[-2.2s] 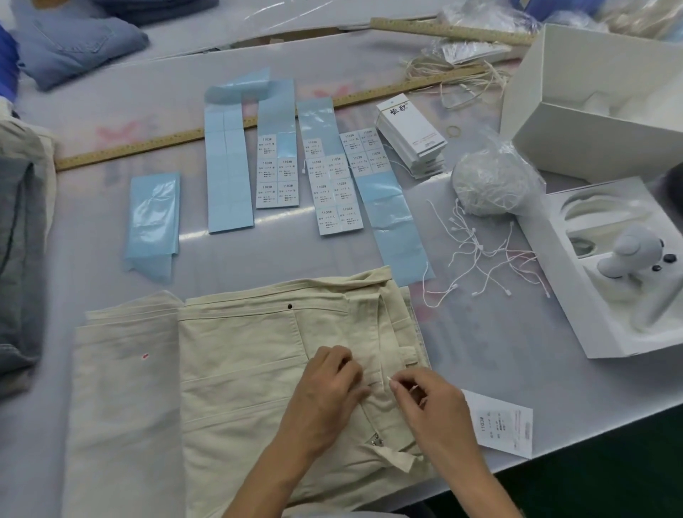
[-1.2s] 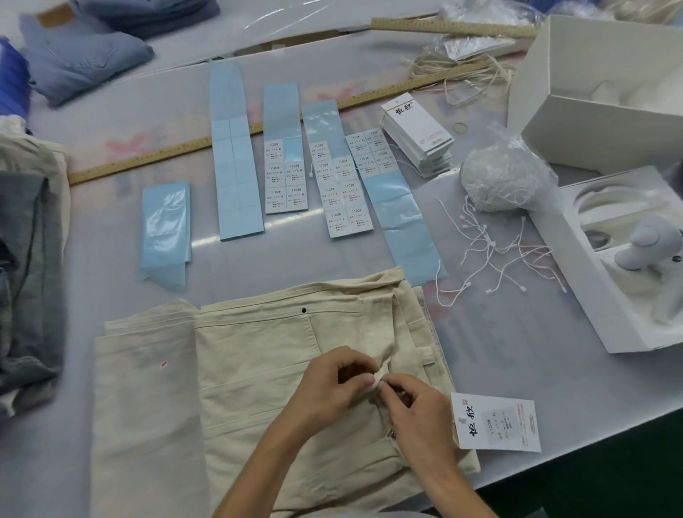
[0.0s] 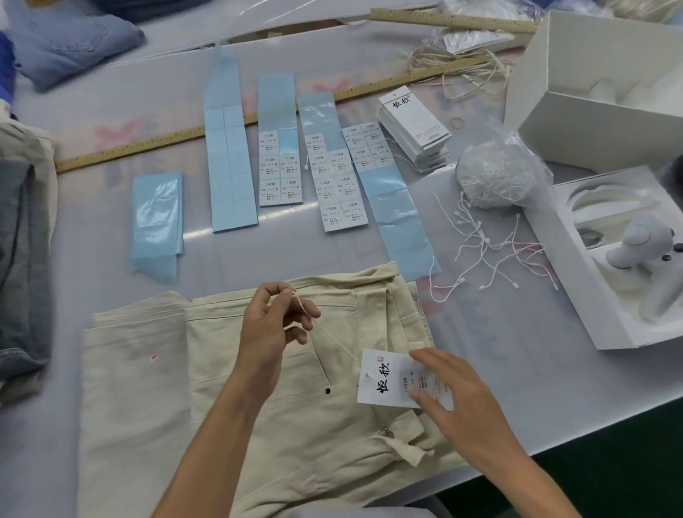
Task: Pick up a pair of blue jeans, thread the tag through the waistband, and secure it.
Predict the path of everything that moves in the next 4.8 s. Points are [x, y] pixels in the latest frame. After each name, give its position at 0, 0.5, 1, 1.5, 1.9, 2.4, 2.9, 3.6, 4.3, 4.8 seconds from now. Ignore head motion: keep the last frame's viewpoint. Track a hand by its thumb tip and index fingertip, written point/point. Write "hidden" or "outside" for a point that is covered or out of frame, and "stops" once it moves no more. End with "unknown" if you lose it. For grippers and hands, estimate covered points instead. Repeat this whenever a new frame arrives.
white hang tag: [403, 381] [381, 395] [388, 392] [401, 392] [414, 396] [387, 393] [385, 403] [383, 398] [394, 391] [357, 405]
white tag string: [326, 334] [348, 328] [351, 334] [353, 346] [350, 360] [369, 361] [369, 366] [369, 366] [379, 362] [359, 367]
left hand: [288, 294]/[290, 295] [329, 309]/[330, 312] [338, 322]/[337, 323] [355, 326]/[359, 316] [339, 322]/[346, 312] [361, 358]/[361, 352] [366, 363]/[352, 357] [368, 363]/[349, 354] [377, 372]/[356, 387] [327, 354]/[327, 353]
right hand: [410, 394]/[408, 355] [391, 384]/[383, 362] [361, 375]/[359, 375] [363, 372]/[361, 367] [372, 391]/[364, 381] [381, 368]/[375, 361] [374, 366]/[373, 356] [371, 367]/[369, 360] [390, 355]/[389, 345] [373, 394]/[372, 355]

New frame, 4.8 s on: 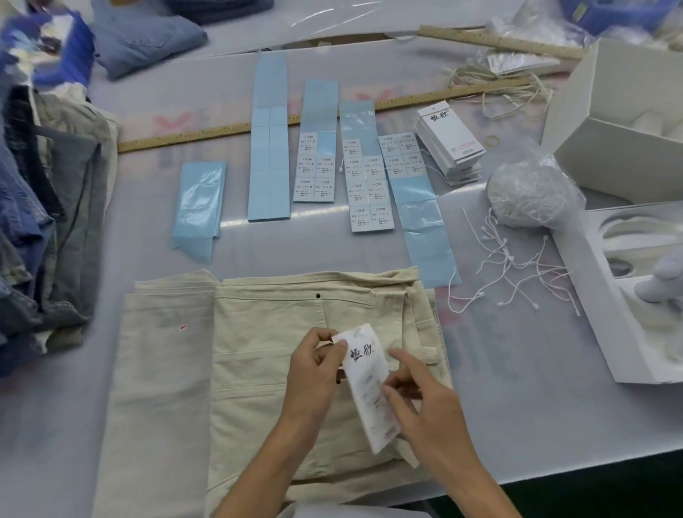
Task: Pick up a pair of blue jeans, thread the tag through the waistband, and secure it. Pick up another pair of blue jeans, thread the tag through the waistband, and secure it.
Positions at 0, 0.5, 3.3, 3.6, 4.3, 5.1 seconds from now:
white hang tag: [369, 387] [300, 369] hidden hidden hidden hidden
white tag string: [371, 362] [353, 364] hidden hidden hidden hidden
folded blue jeans: hidden hidden hidden [265, 366] [268, 370] [290, 331]
left hand: [343, 345]/[343, 344] [323, 330]/[333, 314] unknown
right hand: [382, 389]/[386, 351] [329, 436]/[323, 416] unknown

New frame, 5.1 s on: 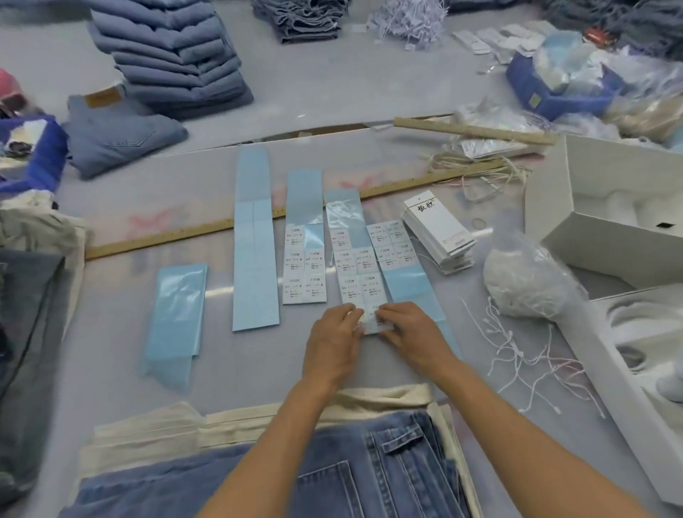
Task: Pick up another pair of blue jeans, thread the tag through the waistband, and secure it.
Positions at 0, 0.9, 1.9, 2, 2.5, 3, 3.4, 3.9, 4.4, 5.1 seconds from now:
folded blue jeans: [288, 475] outside outside outside outside outside outside outside outside outside
left hand: [358, 330]/[360, 313] [418, 486]/[408, 473] outside outside outside outside [370, 510]/[377, 494] [372, 508]/[383, 492] [365, 510]/[376, 494] [353, 483]/[366, 479]
right hand: [386, 336]/[379, 316] outside/[453, 499] outside outside outside outside outside outside outside/[430, 513] [426, 510]/[399, 472]

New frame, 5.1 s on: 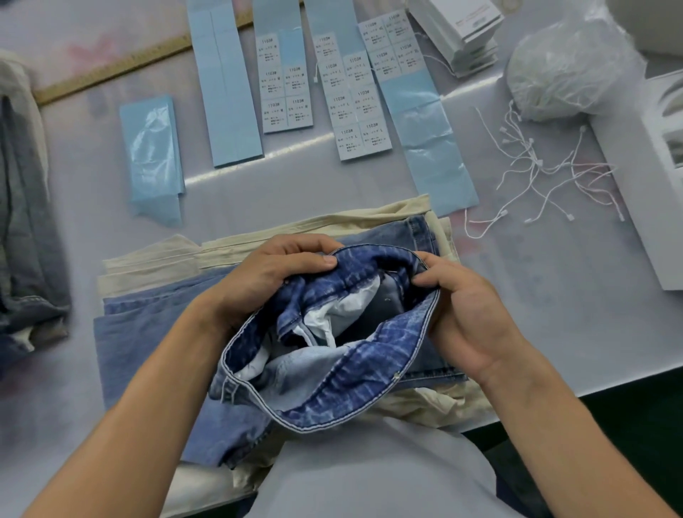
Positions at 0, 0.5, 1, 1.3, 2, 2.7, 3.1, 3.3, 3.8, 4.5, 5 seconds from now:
folded blue jeans: [272, 336] [269, 344] [273, 343] [273, 343] [277, 345] [274, 345] [374, 262] stops
left hand: [335, 266]/[349, 263] [424, 297]/[409, 245] [285, 324]/[296, 327] [280, 331]/[296, 331] [287, 359]/[287, 303] [369, 319]/[360, 295] [385, 265]/[371, 239] [359, 247]/[359, 240] [246, 102]/[254, 84] [273, 67]/[261, 31] [273, 66]/[259, 32]
right hand: [411, 286]/[385, 258] [387, 383]/[383, 345] [388, 420]/[383, 363] [410, 389]/[458, 336] [328, 409]/[344, 448] [423, 344]/[422, 265] [415, 303]/[430, 277] [387, 149]/[381, 124] [301, 78]/[288, 64] [279, 48]/[280, 40] [276, 44]/[276, 40]

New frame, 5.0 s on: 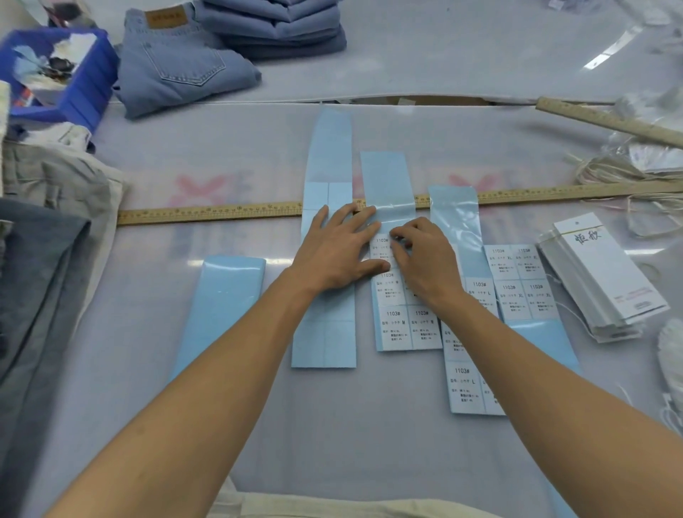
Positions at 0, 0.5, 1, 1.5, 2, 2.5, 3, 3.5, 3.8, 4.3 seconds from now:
small white sticker label: [380, 246] [385, 243] [524, 291] outside outside outside outside outside outside outside
white hang tag: [609, 265] [609, 265] [609, 265] [609, 265] [609, 265] [621, 264] [622, 263] [635, 247] [638, 228] outside
left hand: [387, 262]/[377, 219] [390, 278]/[377, 219] [406, 279]/[430, 226] [629, 316]/[624, 288] [637, 306]/[623, 301] [623, 313]/[654, 316] [633, 306]/[651, 307] outside/[663, 254] outside/[654, 223] outside
right hand: [395, 240]/[394, 233] [399, 237]/[397, 238] [542, 308]/[551, 307] outside outside outside outside outside outside outside

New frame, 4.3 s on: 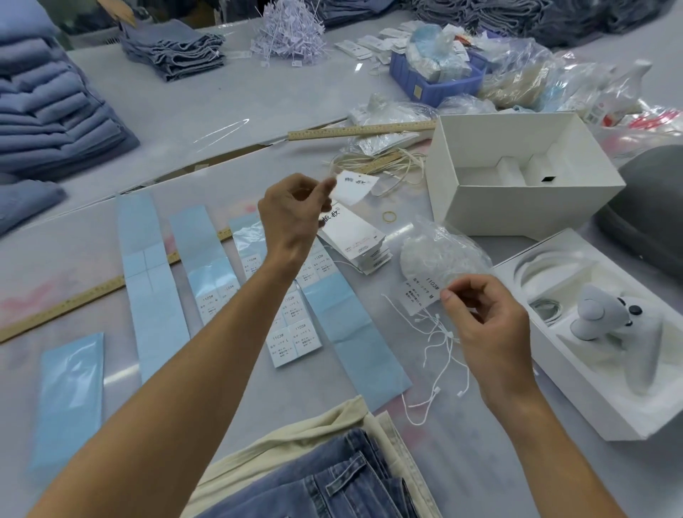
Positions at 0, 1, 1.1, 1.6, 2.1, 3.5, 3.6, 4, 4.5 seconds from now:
small white sticker label: [418, 294] outside outside outside outside outside outside outside outside
white hang tag: [348, 188] outside outside outside outside outside outside outside outside
white tag string: hidden [408, 433] [408, 433] [408, 433] [408, 433] [414, 452] [415, 449] [442, 425] [365, 466]
left hand: [333, 180]/[326, 191] outside outside outside outside [276, 497]/[279, 489] [276, 501]/[279, 497] [278, 512]/[282, 508] [280, 517]/outside
right hand: [443, 293]/[448, 292] outside outside outside/[336, 510] outside [419, 432]/[414, 427] [419, 444]/[417, 435] [416, 454]/[418, 462] [368, 482]/[361, 466]

